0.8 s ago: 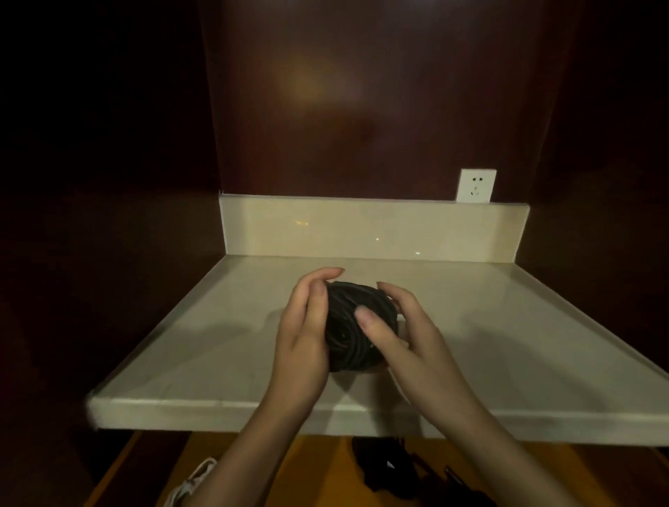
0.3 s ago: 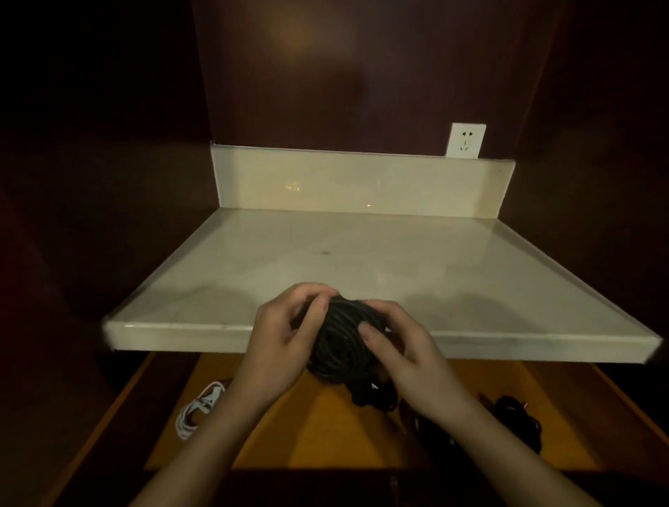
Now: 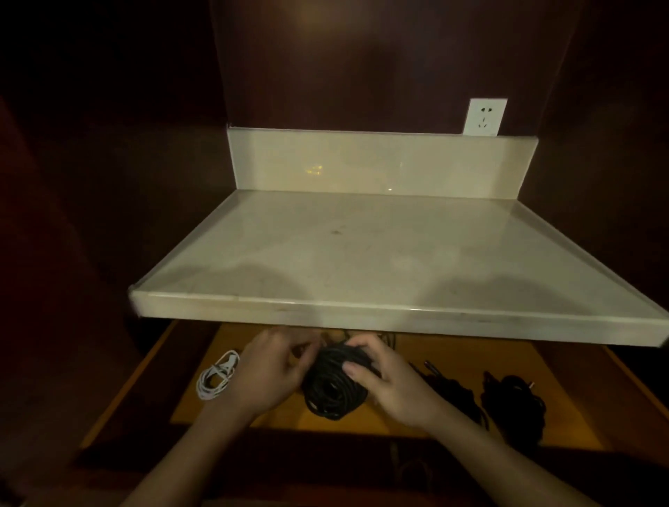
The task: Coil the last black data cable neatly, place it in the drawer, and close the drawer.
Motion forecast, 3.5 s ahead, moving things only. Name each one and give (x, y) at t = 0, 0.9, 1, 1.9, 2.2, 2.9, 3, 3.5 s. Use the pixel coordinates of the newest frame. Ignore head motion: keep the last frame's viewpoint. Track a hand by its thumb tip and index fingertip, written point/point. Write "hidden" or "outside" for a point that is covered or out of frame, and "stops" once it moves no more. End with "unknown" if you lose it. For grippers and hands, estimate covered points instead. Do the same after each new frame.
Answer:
coiled black data cable: (336, 382) (297, 405) (299, 405) (308, 440) (308, 440) (308, 440) (308, 440) hidden
wooden drawer with dark red front: (371, 423) (371, 423) (371, 423) (388, 461) (389, 456) (377, 396) (375, 391) (377, 370)
left hand: (321, 342)/(327, 347) (314, 377)/(314, 370) (319, 379)/(321, 369) outside/(334, 463) (355, 483)/(334, 464) (352, 395)/(336, 383) (353, 385)/(339, 370) (353, 360)/(343, 332)
right hand: (343, 362)/(341, 348) (322, 375)/(324, 366) (334, 373)/(339, 368) outside/(423, 487) (405, 492)/(421, 460) (400, 380)/(405, 382) (402, 369)/(404, 371) (397, 347)/(399, 344)

